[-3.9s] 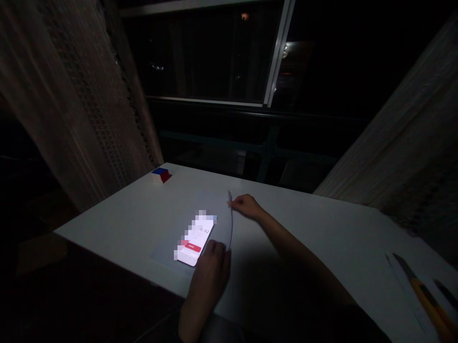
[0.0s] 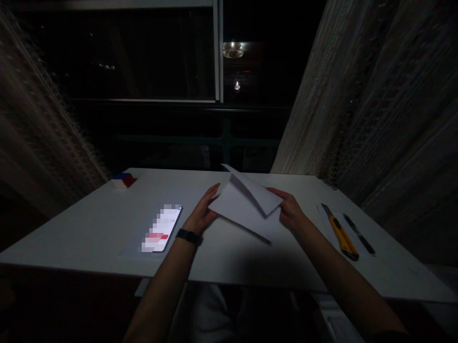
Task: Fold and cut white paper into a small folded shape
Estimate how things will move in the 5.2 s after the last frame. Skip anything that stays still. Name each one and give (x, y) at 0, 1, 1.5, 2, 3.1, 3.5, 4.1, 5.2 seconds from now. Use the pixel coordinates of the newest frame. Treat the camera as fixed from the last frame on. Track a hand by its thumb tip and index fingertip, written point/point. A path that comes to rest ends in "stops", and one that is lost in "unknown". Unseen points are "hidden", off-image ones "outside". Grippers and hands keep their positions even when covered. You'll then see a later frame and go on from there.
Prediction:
white paper sheet: (245, 202) (249, 237) (252, 237) (252, 238) (251, 234) stops
left hand: (219, 191)/(222, 186) (235, 205)/(233, 197) (234, 203)/(231, 199) (234, 203)/(232, 199) (230, 198)/(228, 194) stops

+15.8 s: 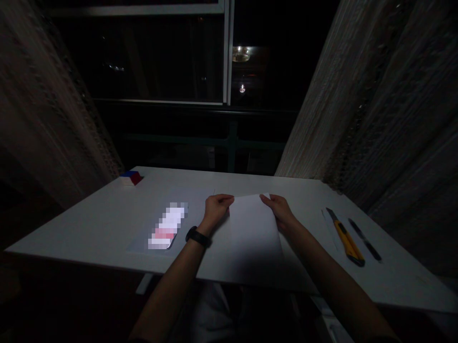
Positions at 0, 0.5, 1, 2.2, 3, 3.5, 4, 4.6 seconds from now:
white paper sheet: (255, 234) (255, 234) (254, 234) (254, 234) (254, 232) (253, 230) (252, 222) (249, 207)

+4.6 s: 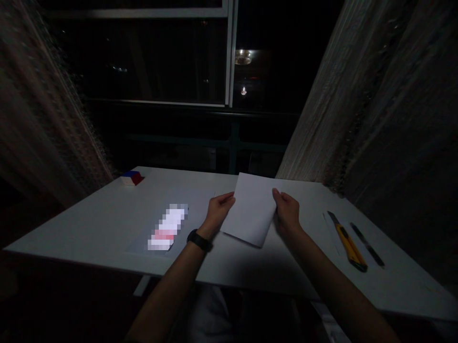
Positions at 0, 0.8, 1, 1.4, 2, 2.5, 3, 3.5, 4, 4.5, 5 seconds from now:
white paper sheet: (250, 209) (253, 207) (256, 209) (251, 205) (249, 203) (249, 201) stops
left hand: (237, 200)/(235, 193) (235, 200)/(237, 191) (240, 203)/(240, 193) (234, 200)/(234, 189) (232, 198)/(233, 187) (230, 197)/(231, 187) (230, 197)/(230, 186) stops
right hand: (275, 191)/(273, 200) (275, 191)/(271, 198) (277, 192)/(272, 197) (271, 193)/(268, 197) (271, 192)/(267, 197) (269, 194)/(267, 197) (268, 194)/(266, 199) (265, 196)/(263, 201) (264, 198)/(263, 201) stops

